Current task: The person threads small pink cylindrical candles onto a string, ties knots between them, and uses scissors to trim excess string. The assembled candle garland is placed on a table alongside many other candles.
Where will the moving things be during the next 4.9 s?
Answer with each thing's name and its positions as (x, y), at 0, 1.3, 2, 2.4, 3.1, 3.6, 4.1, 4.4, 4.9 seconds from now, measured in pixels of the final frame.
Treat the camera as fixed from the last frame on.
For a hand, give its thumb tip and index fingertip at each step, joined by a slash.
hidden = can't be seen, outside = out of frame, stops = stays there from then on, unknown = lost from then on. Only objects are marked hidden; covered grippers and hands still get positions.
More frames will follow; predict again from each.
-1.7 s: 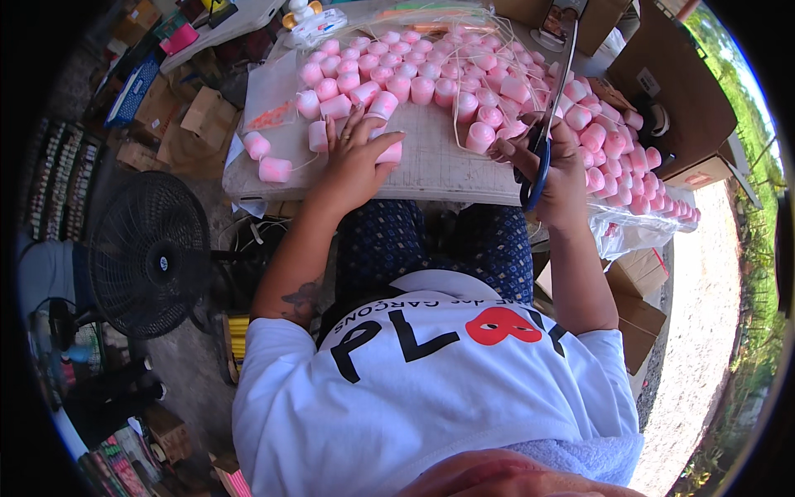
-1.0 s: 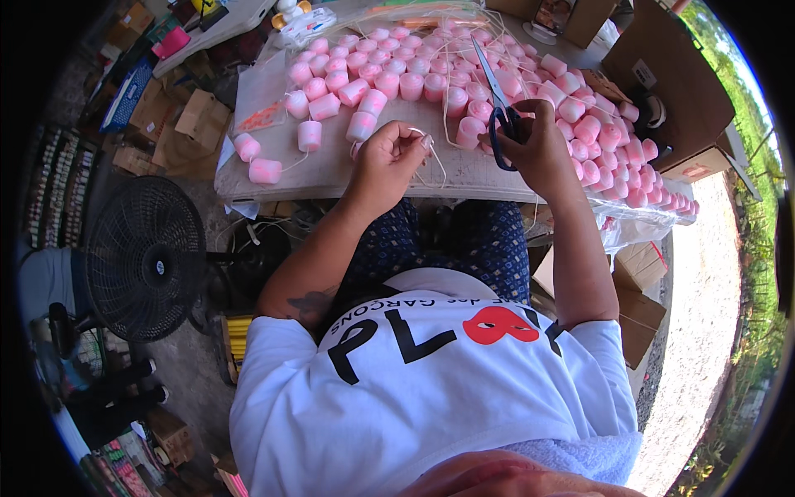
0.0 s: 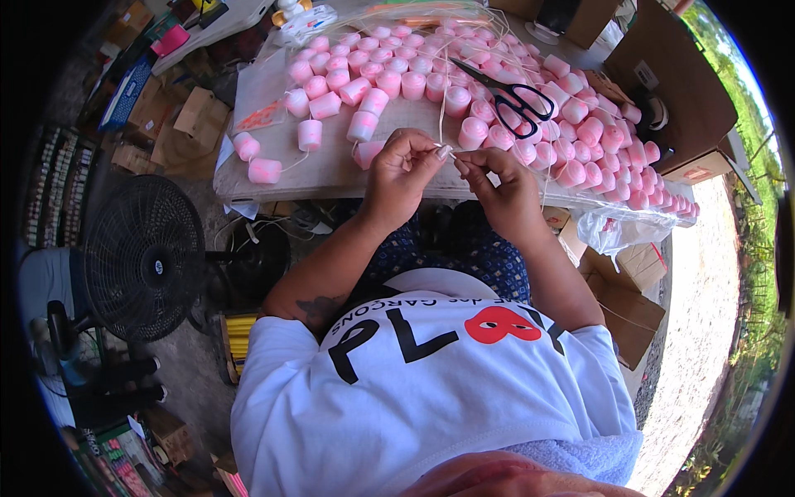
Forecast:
thin white string: (445, 147) (452, 179) (455, 179) (456, 187) (449, 179) (449, 190) (454, 190) (450, 186) (450, 183)
left hand: (440, 156)/(436, 152) (451, 186)/(449, 185) (450, 187)/(452, 181) (442, 190)/(444, 181) (448, 179)/(448, 181) (452, 180)/(435, 184) (451, 182)/(436, 186) (446, 177)/(431, 182) (445, 176)/(429, 181)
right hand: (461, 168)/(459, 155) (463, 199)/(460, 186) (468, 196)/(466, 184) (479, 193)/(477, 181) (454, 199)/(454, 187) (461, 197)/(454, 196) (462, 201)/(453, 201) (462, 200)/(465, 191) (451, 196)/(450, 179)

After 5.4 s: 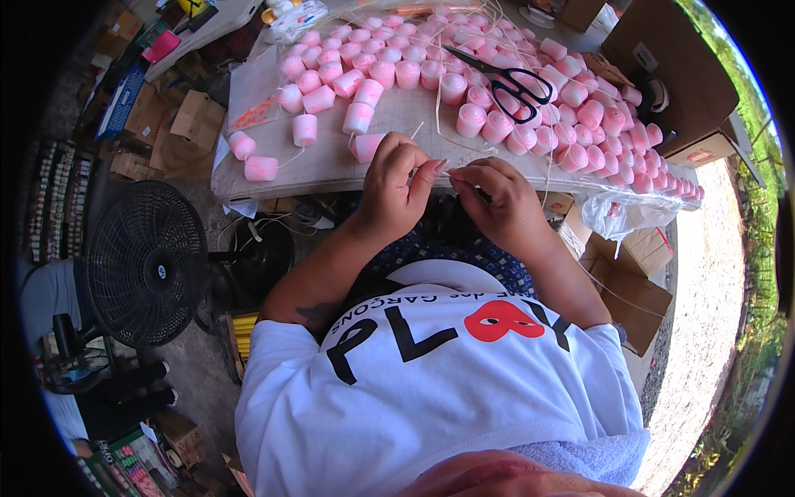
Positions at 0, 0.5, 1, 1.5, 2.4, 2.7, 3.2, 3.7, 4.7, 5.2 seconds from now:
dark blue-handled scissors: (494, 72) (494, 72) (494, 72) (494, 72) (494, 72) (494, 72) (494, 74) (553, 61) (512, 112) (529, 111)
thin white string: (446, 171) (447, 171) (445, 173) (441, 162) (373, 107) (441, 95) (436, 114) stops
small pink candle: (366, 147) (366, 147) (366, 147) (366, 147) (342, 97) (325, 111) (386, 123) (394, 135) (413, 133) (412, 133)
left hand: (441, 162)/(426, 167) (438, 159)/(422, 166) (437, 163)/(420, 167) (405, 173)/(400, 116) (357, 118)/(338, 77) (349, 131)/(317, 78) (400, 146)/(386, 100) (420, 153)/(409, 109) (432, 148)/(428, 107) (427, 149)/(417, 107)
right hand: (457, 190)/(457, 177) (451, 196)/(461, 172) (457, 192)/(460, 182) (484, 184)/(485, 178) (361, 131)/(352, 110) (387, 138)/(374, 120) (512, 84)/(518, 74) (556, 84)/(547, 42) (492, 169)/(509, 96) (480, 169)/(494, 89)

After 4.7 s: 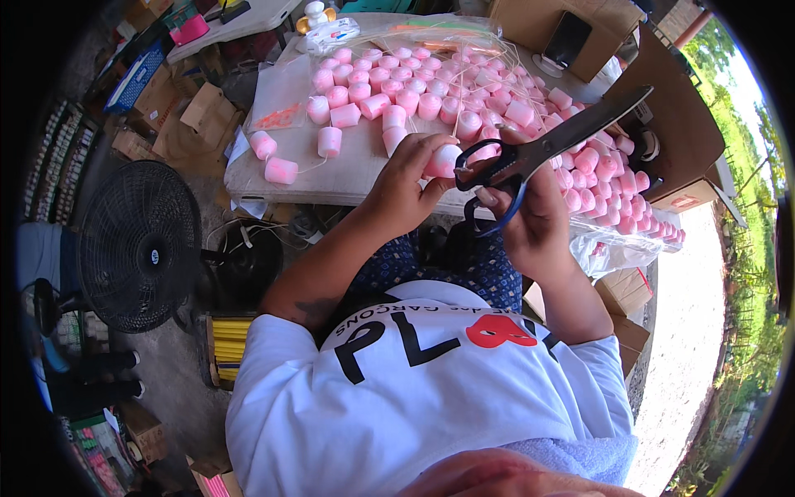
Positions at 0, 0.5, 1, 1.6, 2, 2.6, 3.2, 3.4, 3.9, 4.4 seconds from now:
dark blue-handled scissors: (534, 154) (544, 154) (436, 223) (472, 199) (511, 171) (531, 113) (514, 122) stops
thin white string: (457, 122) (457, 122) (457, 122) (457, 122) (457, 122) (457, 122) (457, 122) (457, 145) stops
small pink candle: (442, 160) (441, 160) (376, 122) (352, 110) (291, 128) (299, 128) stops
left hand: (448, 177)/(452, 140) (444, 177)/(442, 138) (352, 117)/(381, 94) (355, 111)/(355, 88) (295, 139)/(287, 112) (402, 173)/(408, 138) (406, 175)/(411, 138) (449, 185)/(453, 152) (462, 174)/(470, 165) (457, 177)/(463, 149)
right hand: (508, 199)/(530, 141) (497, 198)/(517, 133) (448, 243)/(416, 236) (458, 220)/(453, 202) (511, 199)/(521, 168) (539, 128)/(541, 115) (475, 197)/(469, 187) (483, 181)/(487, 171) (465, 191)/(451, 182) (469, 189)/(461, 176)

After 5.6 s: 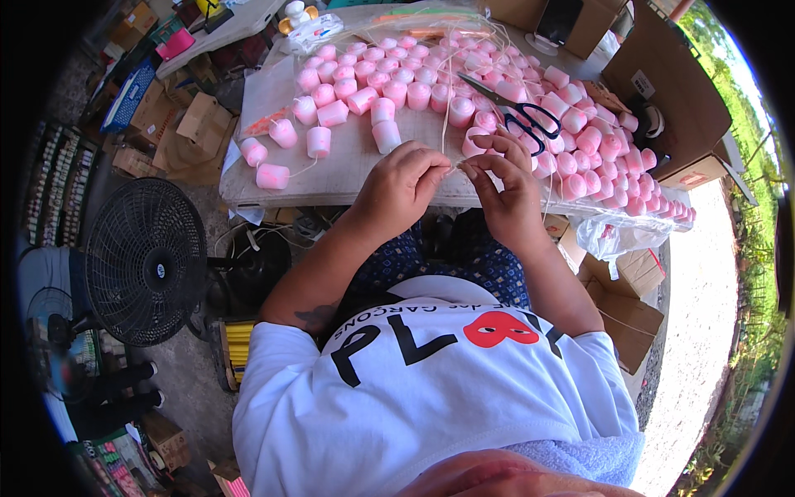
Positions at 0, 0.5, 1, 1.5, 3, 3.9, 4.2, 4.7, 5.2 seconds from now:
left hand: (443, 169)/(441, 162) (431, 162)/(437, 154) (436, 158)/(435, 154) (431, 166)/(430, 161) (436, 165)/(426, 163) (430, 163)/(420, 168) stops
right hand: (467, 171)/(468, 162) (451, 173)/(451, 170) (456, 163)/(450, 164) (460, 164)/(456, 162) (451, 176)/(441, 178) (450, 193)/(451, 179) (441, 192)/(444, 177) (451, 188)/(448, 172) (447, 188)/(451, 182)

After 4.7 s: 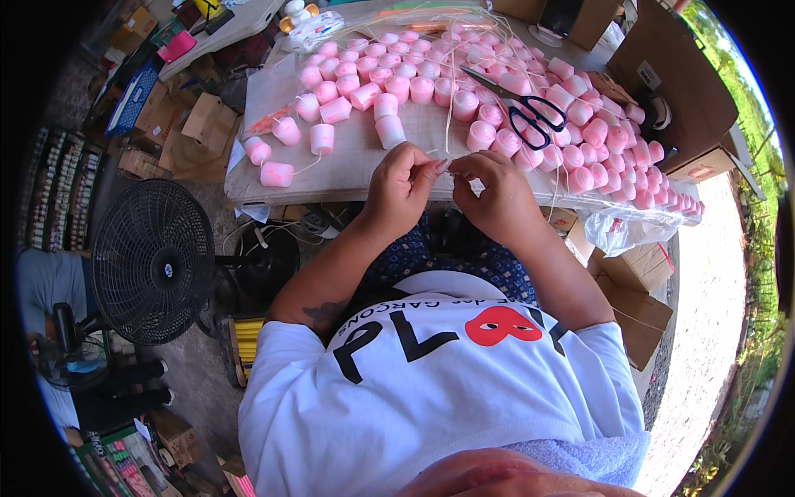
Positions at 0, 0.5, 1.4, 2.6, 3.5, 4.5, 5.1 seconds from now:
dark blue-handled scissors: (512, 97) (512, 97) (512, 97) (512, 97) (508, 95) (575, 167) (586, 177)
thin white string: (448, 157) (447, 160) (445, 163) (438, 107) (441, 117) stops
small pink and white candle: (390, 132) (390, 132) (390, 132) (409, 123) (419, 143) (440, 160) (446, 148)
left hand: (439, 161)/(428, 168) (436, 161)/(422, 168) (431, 167)/(420, 171) (418, 147)/(413, 100) (432, 168)/(421, 124) (448, 176)/(438, 137) (450, 169)/(436, 130)
right hand: (456, 182)/(453, 167) (452, 183)/(455, 176) (457, 188)/(457, 180) (446, 157)/(447, 125) (521, 117)/(518, 95) (503, 193)/(523, 129) (521, 190)/(559, 126)

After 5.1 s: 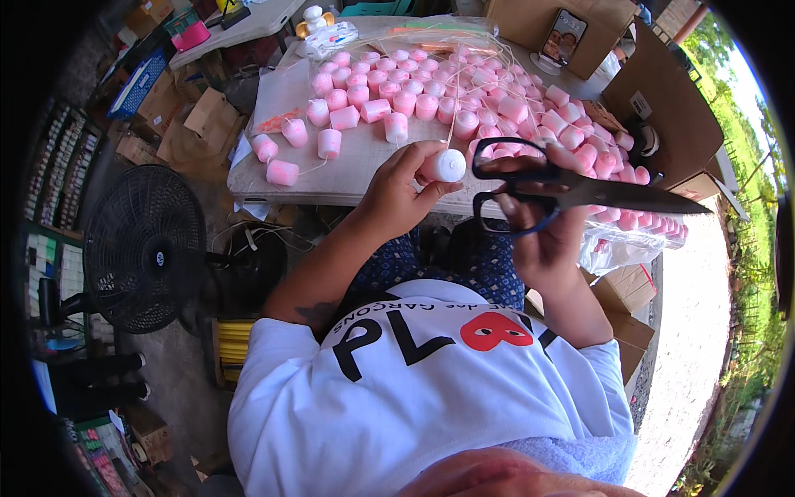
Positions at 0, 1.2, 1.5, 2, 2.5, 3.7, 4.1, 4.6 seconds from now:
dark blue-handled scissors: (571, 190) (444, 214) (451, 203) (515, 174) (537, 108) stops
thin white string: (452, 124) (452, 124) (452, 124) (452, 124) (452, 124) (505, 199) (491, 191) (488, 155)
small pink and white candle: (446, 165) (387, 134) (394, 135) (320, 119) (313, 136) (312, 141) (312, 141) (330, 127)
small pink candle: (396, 128) (396, 128) (396, 128) (396, 128) (396, 128) (449, 181) (444, 182) (455, 170)
small pink candle: (375, 111) (375, 111) (375, 111) (375, 111) (375, 111) (414, 156) stops
small pink candle: (344, 118) (344, 118) (344, 118) (344, 118) (344, 118) (382, 130) (394, 130) (394, 130)
small pink candle: (329, 144) (329, 144) (329, 144) (329, 144) (329, 144) (338, 144) (342, 140) (357, 132)
small pink candle: (282, 173) (282, 173) (282, 173) (282, 173) (282, 173) (282, 173) (300, 159) (319, 145)
left hand: (448, 185)/(439, 148) (370, 133)/(400, 126) (374, 138)/(411, 134) (335, 136)/(324, 105) (313, 143)/(314, 121) (429, 166)/(429, 133) (335, 152)/(303, 122) (338, 144)/(313, 113)
right hand: (513, 204)/(551, 148) (449, 225)/(423, 231) (464, 213)/(427, 222) (499, 196)/(509, 165) (549, 122)/(557, 106) (532, 212)/(537, 216) (524, 201)/(523, 203) (505, 166)/(501, 164)

